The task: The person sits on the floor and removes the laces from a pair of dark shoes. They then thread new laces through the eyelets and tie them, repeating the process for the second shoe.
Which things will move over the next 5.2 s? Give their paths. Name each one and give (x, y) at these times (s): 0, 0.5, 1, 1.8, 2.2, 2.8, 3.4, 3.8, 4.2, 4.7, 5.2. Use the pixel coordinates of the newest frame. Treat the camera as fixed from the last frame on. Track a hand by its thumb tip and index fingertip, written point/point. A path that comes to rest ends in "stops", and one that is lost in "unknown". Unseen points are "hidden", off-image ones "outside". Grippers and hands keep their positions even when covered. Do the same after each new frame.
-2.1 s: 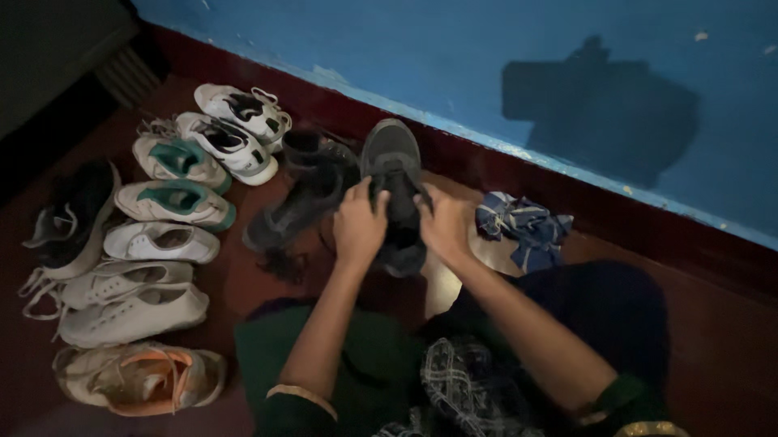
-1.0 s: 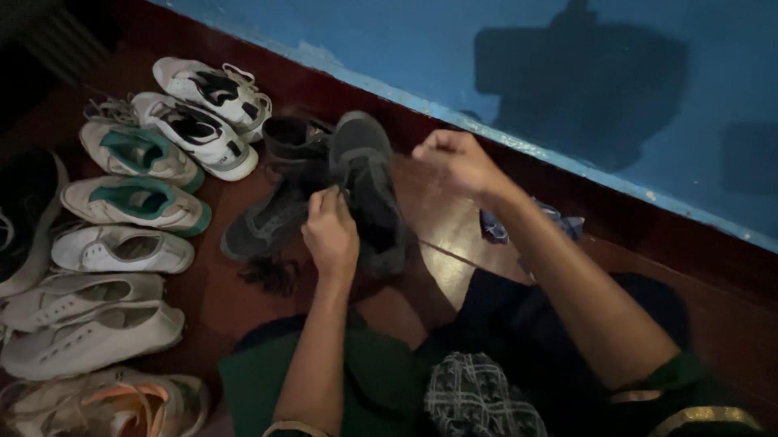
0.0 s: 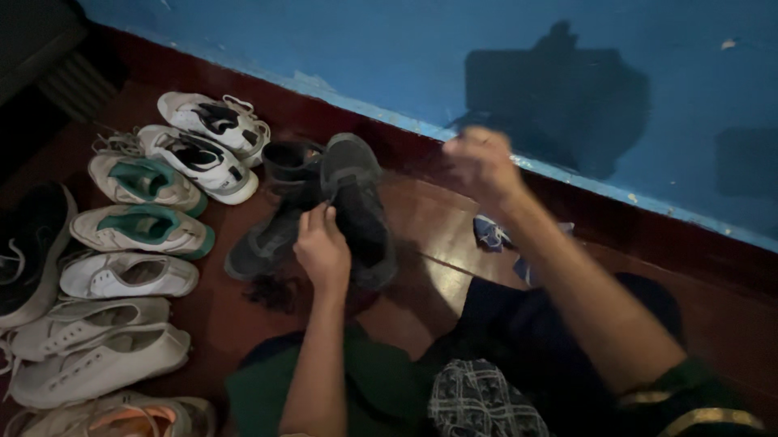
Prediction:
dark grey sneaker: (357, 209) (370, 207) (378, 218) (383, 216) (390, 223) (389, 222) (385, 222) (394, 214) (390, 227) (402, 223) (379, 230)
black shoelace: (395, 170) (400, 178) (365, 196) (374, 187) (380, 186) (391, 185) (421, 191) (439, 195) (437, 169) (434, 136) (408, 230)
left hand: (329, 206)/(327, 203) (348, 209)/(345, 202) (350, 213)/(341, 195) (358, 214)/(350, 198) (357, 229)/(351, 192) (355, 235)/(348, 207) (357, 226)/(355, 214) (363, 226)/(355, 207) (360, 226)/(356, 213) (368, 229)/(361, 214) (354, 229)/(346, 220)
right hand: (447, 152)/(459, 155) (433, 173)/(432, 146) (370, 197)/(376, 204) (400, 185)/(406, 189) (379, 192)/(390, 210) (408, 162)/(418, 188) (392, 207)/(390, 178) (451, 131)/(444, 135) (398, 197)/(384, 168) (458, 120)/(457, 117) (396, 216)/(401, 201)

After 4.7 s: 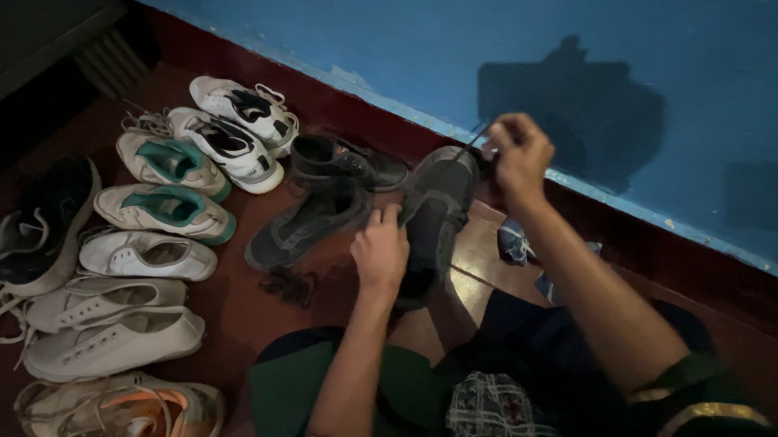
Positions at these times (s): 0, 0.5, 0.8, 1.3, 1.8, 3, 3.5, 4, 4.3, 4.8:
dark grey sneaker: (433, 225) (409, 230) (408, 227) (413, 233) (410, 231) (412, 193) (408, 178) (394, 163) (391, 160) (376, 173)
black shoelace: (474, 141) (438, 232) (441, 235) (442, 249) (442, 250) (449, 231) (442, 223) (419, 222) (421, 228) (413, 230)
left hand: (399, 227)/(393, 212) (384, 226)/(377, 217) (386, 226)/(381, 217) (390, 229)/(386, 216) (395, 228)/(394, 216) (406, 229)/(419, 201) (388, 219)/(399, 192) (385, 204)/(378, 185) (386, 204)/(377, 187) (363, 191)/(343, 185)
right hand: (501, 126)/(500, 124) (427, 218)/(433, 203) (423, 205)/(425, 201) (431, 220)/(428, 214) (431, 212)/(423, 201) (445, 183)/(449, 179) (466, 199)/(472, 203) (411, 185)/(431, 192) (410, 170)/(414, 158) (428, 191)/(413, 200)

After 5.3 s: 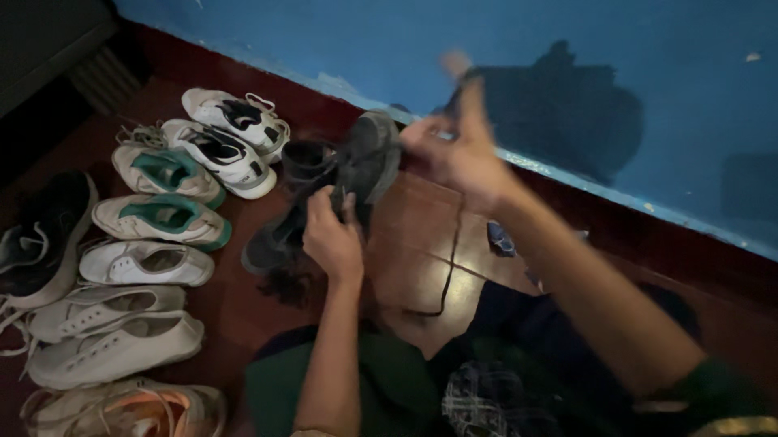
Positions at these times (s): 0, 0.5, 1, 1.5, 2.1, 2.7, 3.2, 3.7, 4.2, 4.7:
dark grey sneaker: (362, 172) (350, 177) (315, 175) (223, 188) (146, 205) (206, 222) (213, 205) (224, 207) stops
black shoelace: (455, 243) (400, 258) (447, 246) (390, 292) (255, 273) (251, 281) (247, 290) stops
blue checked cloth: (517, 245) (517, 245) (517, 245) (517, 245) (517, 245) (517, 245) (517, 245) (517, 245) (471, 251) (312, 212)
left hand: (348, 193)/(330, 190) (340, 194)/(327, 186) (305, 191)/(283, 192) (229, 208)/(204, 216) (164, 232)/(138, 244) (217, 228)/(217, 235) (199, 224)/(208, 208) (225, 209)/(228, 194) (327, 204)/(333, 200) (315, 206)/(331, 201)
right hand: (424, 145)/(459, 73) (399, 187)/(390, 171) (427, 183)/(424, 176) (430, 283)/(424, 275) (284, 271)/(273, 251) (300, 266)/(257, 215) (267, 177)/(257, 175) (439, 208)/(439, 196) (469, 248)/(477, 236) (332, 229)/(324, 199)

